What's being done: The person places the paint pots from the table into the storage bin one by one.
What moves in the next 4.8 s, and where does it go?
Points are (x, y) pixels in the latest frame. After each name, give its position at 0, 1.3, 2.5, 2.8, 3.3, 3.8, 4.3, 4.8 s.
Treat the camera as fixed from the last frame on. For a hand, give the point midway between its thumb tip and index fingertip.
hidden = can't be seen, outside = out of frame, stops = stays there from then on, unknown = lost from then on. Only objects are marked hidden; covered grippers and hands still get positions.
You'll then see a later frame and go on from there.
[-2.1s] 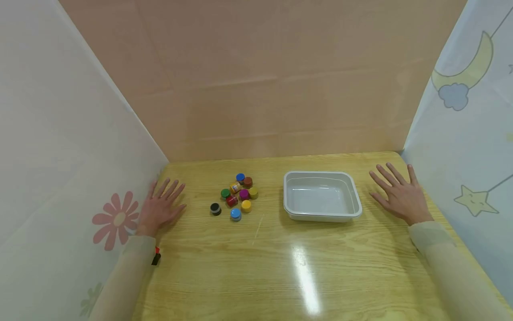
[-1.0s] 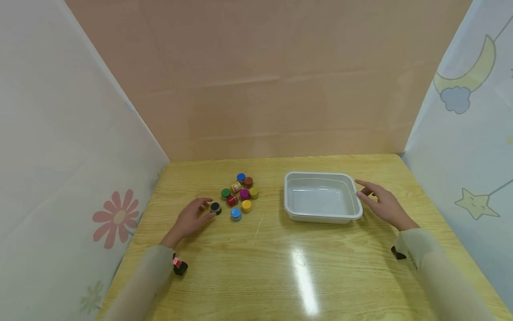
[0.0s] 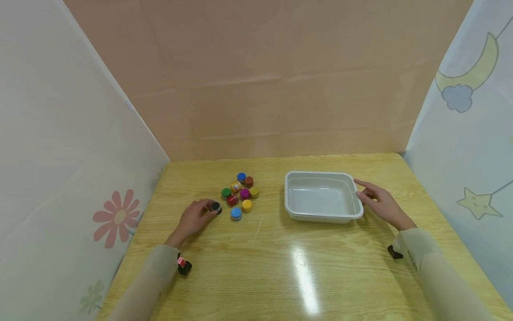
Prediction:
black paint pot: (216, 208) (218, 201) (250, 190) (264, 189) (278, 187) (291, 187) (305, 185) (313, 185)
white plastic storage bin: (323, 196) (323, 196) (314, 197) (310, 197) (307, 198) stops
left hand: (218, 210) (221, 204) (254, 193) (268, 191) (282, 189) (296, 188) (311, 187) (320, 186)
right hand: (362, 188) (363, 188) (352, 186) (349, 186) (345, 186) stops

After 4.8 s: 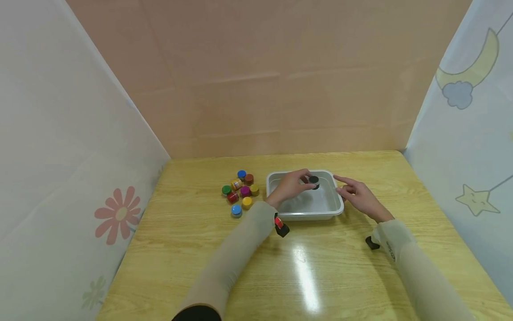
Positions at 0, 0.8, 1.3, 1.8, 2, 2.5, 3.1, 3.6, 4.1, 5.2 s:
left hand: (320, 184) (323, 187) (323, 190) (322, 191) (322, 190) (322, 189) (312, 182) (267, 188) (240, 204) (242, 212)

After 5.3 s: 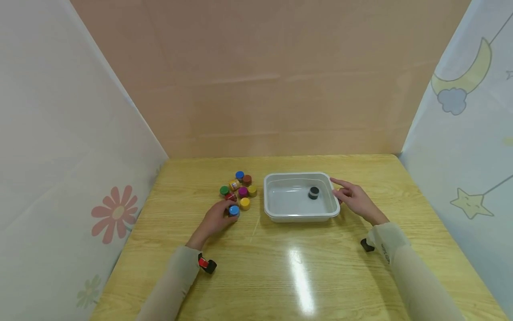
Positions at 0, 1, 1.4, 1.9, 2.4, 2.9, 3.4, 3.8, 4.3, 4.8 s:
light blue paint pot: (234, 211) (232, 208) (233, 204) (236, 201) (240, 200) (250, 199) (266, 196) (279, 194) (294, 193) (304, 192)
left hand: (240, 213) (239, 211) (240, 205) (243, 202) (249, 202) (259, 201) (276, 198) (289, 196) (303, 193) (313, 194)

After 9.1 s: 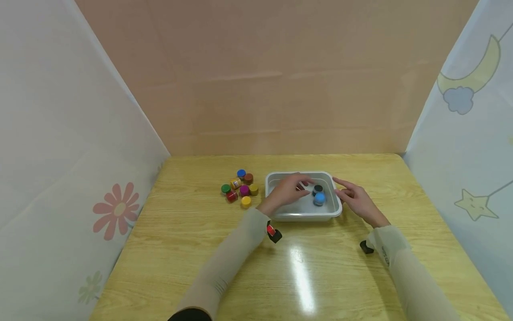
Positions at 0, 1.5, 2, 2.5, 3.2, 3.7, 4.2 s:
red paint pot: (232, 196) (232, 196) (233, 197) (233, 198) (232, 197) (234, 194) (244, 189)
left hand: (317, 189) (241, 196) (240, 199) (240, 200) (239, 199) (241, 194) (252, 191)

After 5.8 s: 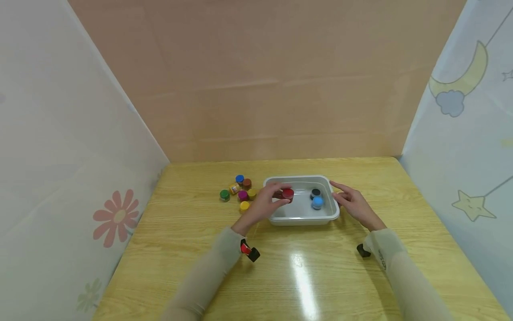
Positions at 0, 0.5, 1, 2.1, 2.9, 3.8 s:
red paint pot: (288, 194) (302, 196) (313, 202) (317, 209) stops
left hand: (295, 195) (311, 198) (322, 207) (327, 214) (327, 213) (313, 197)

